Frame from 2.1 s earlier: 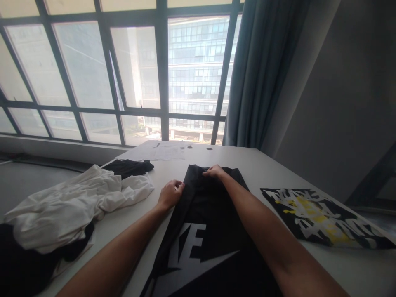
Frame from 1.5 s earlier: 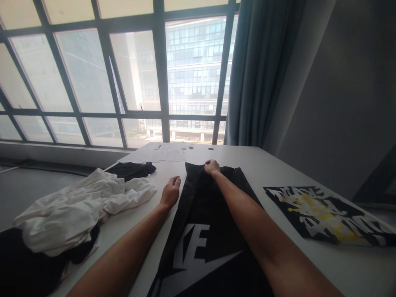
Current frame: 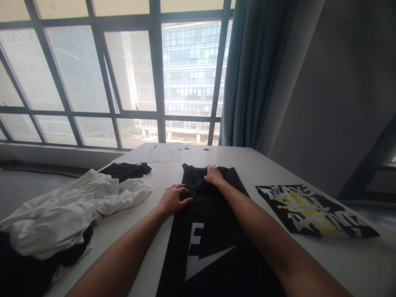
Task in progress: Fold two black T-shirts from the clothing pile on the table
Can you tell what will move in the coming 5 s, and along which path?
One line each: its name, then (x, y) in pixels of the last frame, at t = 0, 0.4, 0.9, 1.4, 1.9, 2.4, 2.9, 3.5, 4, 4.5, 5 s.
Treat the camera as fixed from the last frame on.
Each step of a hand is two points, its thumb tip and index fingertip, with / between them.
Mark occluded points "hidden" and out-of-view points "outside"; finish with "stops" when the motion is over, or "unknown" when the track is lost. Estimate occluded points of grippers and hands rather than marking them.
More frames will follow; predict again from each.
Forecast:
left hand: (192, 199)/(190, 192) (190, 197)/(190, 195) (190, 196)/(191, 195) (189, 193)/(190, 192) (188, 192)/(189, 193) (189, 195)/(189, 193) (189, 195)/(189, 193) (190, 197)/(189, 194) (191, 197)/(190, 194) (194, 202)/(194, 193) (195, 203)/(194, 192)
right hand: (205, 177)/(206, 169) (189, 174)/(191, 167) (189, 166)/(189, 164) (184, 162)/(186, 155) (178, 172)/(184, 165) (183, 174)/(188, 172) (200, 171)/(200, 170) (219, 178)/(217, 172) (215, 172)/(216, 168) (206, 180)/(210, 174) (209, 172)/(213, 172)

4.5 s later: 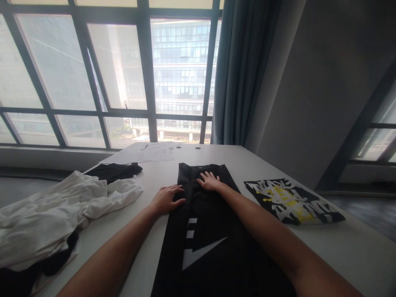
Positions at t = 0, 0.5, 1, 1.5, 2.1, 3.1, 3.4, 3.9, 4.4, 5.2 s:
black Nike T-shirt: (209, 224) (205, 219) (203, 227) (202, 210) (208, 190) (212, 199) (218, 201) (219, 201) (221, 200) (226, 200)
left hand: (186, 200)/(185, 191) (187, 201)/(185, 191) (180, 194)/(177, 186) (175, 195)/(173, 191) (182, 199)/(180, 193) (185, 227)/(182, 222) (204, 204)/(199, 206) (218, 266)/(209, 231) (202, 232)/(202, 235) (218, 227)/(214, 232)
right hand: (197, 178)/(201, 172) (200, 170)/(204, 170) (207, 200)/(211, 189) (207, 189)/(210, 182) (215, 179)/(220, 176) (216, 203)/(216, 199) (217, 203)/(216, 199) (220, 200)/(220, 200) (200, 208)/(206, 212) (201, 199)/(199, 194)

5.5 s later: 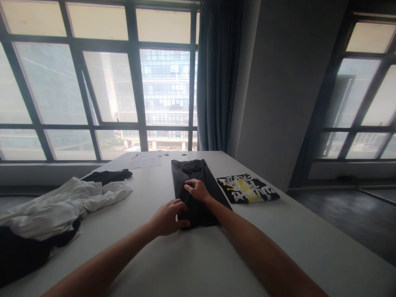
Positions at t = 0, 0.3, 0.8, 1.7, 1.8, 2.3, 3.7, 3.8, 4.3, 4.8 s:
black Nike T-shirt: (195, 193) (195, 192) (194, 192) (190, 204) (189, 204) (188, 206) (197, 203) (197, 202) (190, 203) (185, 196)
left hand: (189, 223)/(187, 214) (184, 223)/(184, 226) (186, 228)/(186, 224) (172, 210)/(173, 201) (173, 209)/(173, 201) (173, 210)/(174, 201) (176, 227)/(177, 224) (176, 217)/(177, 217) (173, 226)/(181, 218) (173, 201)/(168, 205)
right hand: (186, 185)/(184, 182) (190, 196)/(189, 196) (189, 195)/(191, 193) (177, 178)/(182, 178) (175, 177)/(180, 177) (182, 175)/(185, 171) (228, 205)/(214, 202) (228, 205)/(214, 200) (210, 213)/(200, 201) (204, 195)/(205, 193)

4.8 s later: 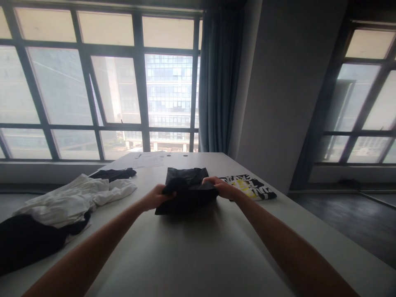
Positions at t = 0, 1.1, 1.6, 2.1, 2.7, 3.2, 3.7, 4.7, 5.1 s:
black Nike T-shirt: (187, 191) (192, 200) (192, 196) (193, 198) (195, 205) (194, 202) (187, 189) (189, 188) (191, 189)
left hand: (176, 196)/(171, 199) (173, 196)/(169, 183) (170, 195)/(170, 182) (178, 215)/(190, 213) (173, 226)/(181, 228) (172, 236)/(177, 227) (163, 207)/(163, 208) (169, 200)/(166, 197) (171, 203)/(170, 199)
right hand: (205, 191)/(205, 189) (210, 192)/(212, 182) (214, 191)/(207, 180) (209, 193)/(209, 186) (218, 195)/(212, 190) (210, 199)/(208, 189) (199, 190)/(204, 186) (210, 190)/(208, 184) (215, 198)/(213, 196)

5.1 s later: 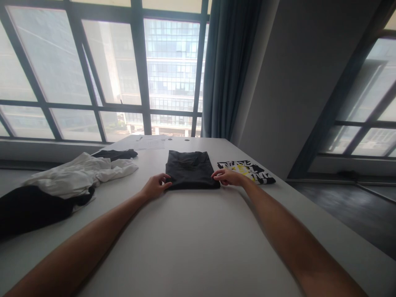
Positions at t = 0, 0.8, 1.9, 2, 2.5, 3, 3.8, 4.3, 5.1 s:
black Nike T-shirt: (191, 171) (192, 173) (190, 171) (185, 173) (186, 173) (187, 173) (187, 180) (184, 183) (184, 181)
left hand: (171, 183)/(170, 179) (181, 188)/(184, 179) (167, 180)/(168, 180) (165, 172)/(164, 174) (174, 194)/(173, 187) unknown
right hand: (214, 180)/(212, 179) (199, 174)/(199, 169) (216, 180)/(207, 173) (214, 183)/(206, 174) (208, 166)/(210, 169) (209, 176)/(207, 174) (210, 161)/(210, 159) (203, 169)/(202, 164) (201, 177)/(201, 172)

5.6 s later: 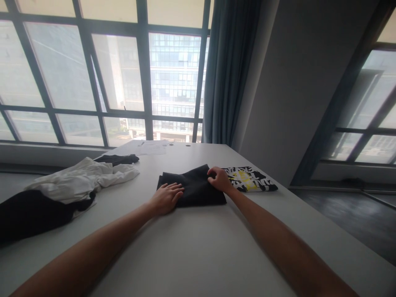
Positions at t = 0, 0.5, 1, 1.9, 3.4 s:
black Nike T-shirt: (192, 187) (190, 190) (188, 192) (188, 189) (180, 183)
left hand: (184, 196)/(186, 190) (182, 197)/(180, 187) (187, 199)/(186, 189) (194, 208)/(194, 194) (173, 186)/(166, 180)
right hand: (209, 179)/(207, 176) (188, 192)/(187, 184) (189, 193)/(185, 186) (199, 184)/(204, 178) (199, 183)/(202, 181)

